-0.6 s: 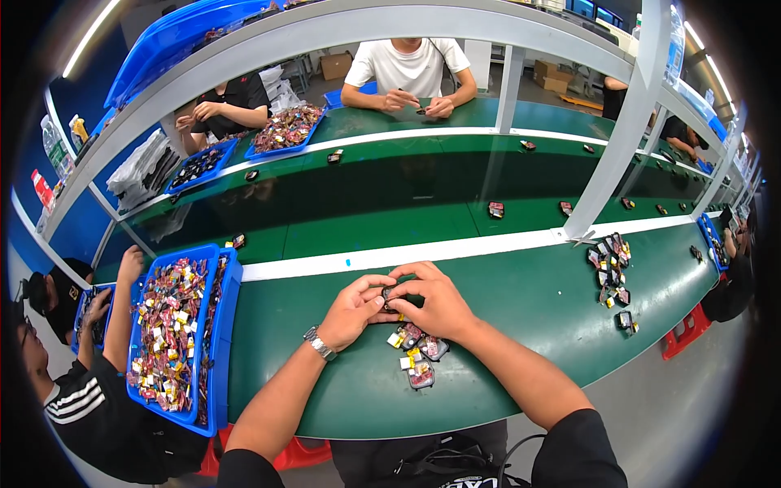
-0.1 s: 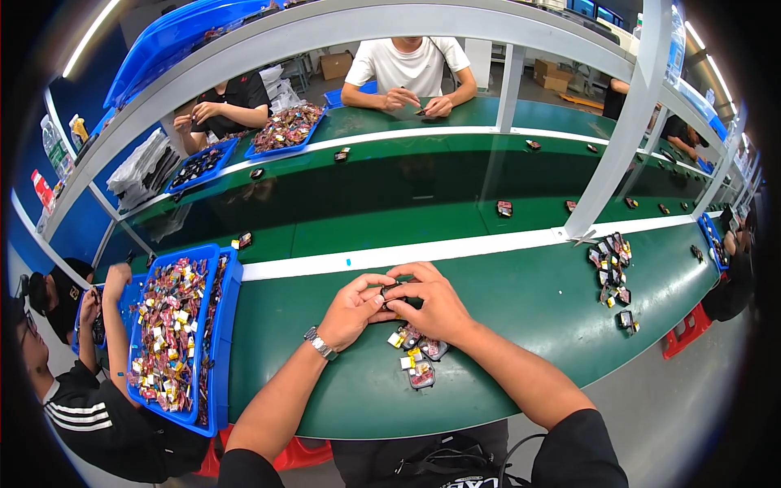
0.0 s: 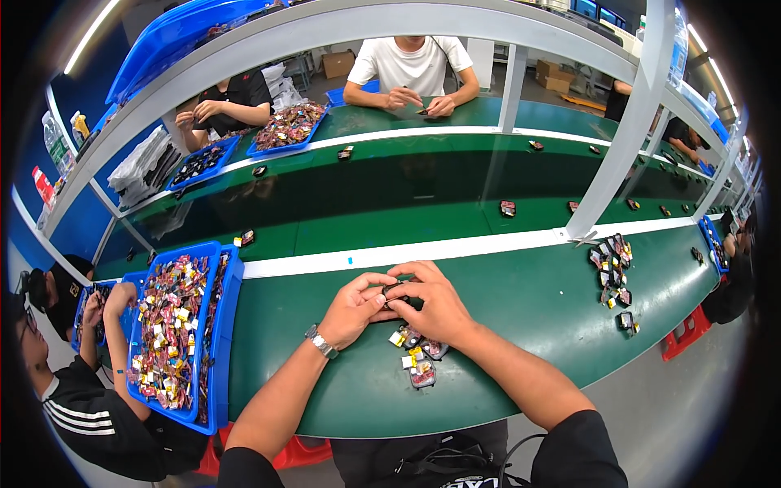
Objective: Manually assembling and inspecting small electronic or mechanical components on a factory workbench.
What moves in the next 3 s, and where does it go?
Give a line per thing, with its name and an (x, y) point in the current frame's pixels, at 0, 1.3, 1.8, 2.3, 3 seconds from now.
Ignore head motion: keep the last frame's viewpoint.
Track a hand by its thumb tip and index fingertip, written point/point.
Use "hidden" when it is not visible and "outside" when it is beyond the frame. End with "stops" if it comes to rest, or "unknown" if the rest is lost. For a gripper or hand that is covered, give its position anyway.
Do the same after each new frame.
small black component with circuit board and yellow-white battery: (389, 295) (387, 293) (388, 292) (391, 299) (412, 209)
left hand: (385, 295)/(392, 281) (381, 286)/(390, 273) (383, 287)/(391, 275) (385, 285)/(390, 279) (350, 258)/(350, 261)
right hand: (395, 303)/(391, 296) (397, 294)/(394, 284) (394, 292)/(394, 284) (400, 288)/(398, 276) (413, 201)/(416, 197)

